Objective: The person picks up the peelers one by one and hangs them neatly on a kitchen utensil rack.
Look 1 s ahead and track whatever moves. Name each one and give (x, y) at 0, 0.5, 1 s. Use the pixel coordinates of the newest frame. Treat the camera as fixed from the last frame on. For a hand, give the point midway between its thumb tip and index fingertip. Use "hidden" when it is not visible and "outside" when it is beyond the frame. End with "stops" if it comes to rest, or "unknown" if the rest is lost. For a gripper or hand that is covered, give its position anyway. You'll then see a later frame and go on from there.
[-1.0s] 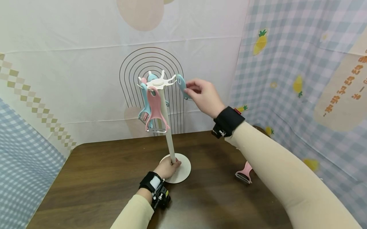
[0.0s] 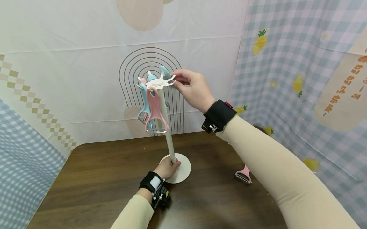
light blue peeler: (167, 75) (168, 86) (167, 93)
right hand: (172, 81) (172, 87) (185, 90)

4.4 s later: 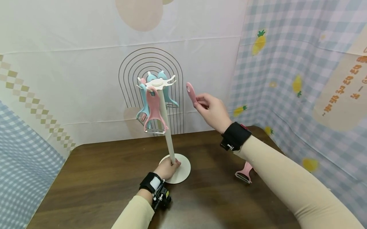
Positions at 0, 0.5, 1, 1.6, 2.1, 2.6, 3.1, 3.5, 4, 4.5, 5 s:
pink peeler: (193, 96) (183, 84) (181, 85) (179, 89) (174, 93) stops
peach-orange peeler: hidden hidden hidden hidden hidden (256, 165) (256, 165) (251, 152) (257, 152) (260, 157) (260, 157)
right hand: (196, 102) (185, 93) (184, 94) (182, 96) (186, 100) (224, 129) (245, 160) (247, 169) (246, 169) (243, 166) (240, 167)

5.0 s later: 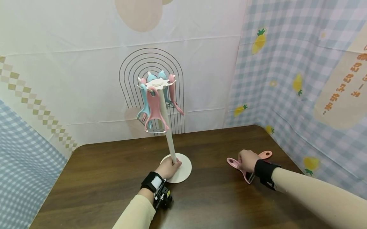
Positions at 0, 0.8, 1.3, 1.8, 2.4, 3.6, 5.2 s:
pink peeler: (240, 167) (201, 118) (183, 106) (172, 103) (170, 108) (166, 108) (166, 108)
right hand: (241, 166) (203, 117) (185, 103) (174, 100) (173, 106) (248, 136) (262, 157)

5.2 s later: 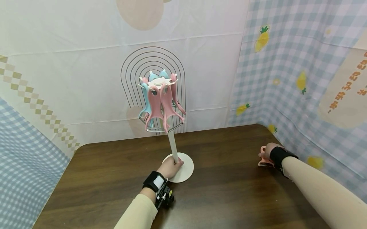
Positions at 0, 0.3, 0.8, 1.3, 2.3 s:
peach-orange peeler: (264, 157) (263, 156) (244, 137) (222, 109) hidden
right hand: (265, 156) (264, 156) (247, 134) (223, 108) unknown

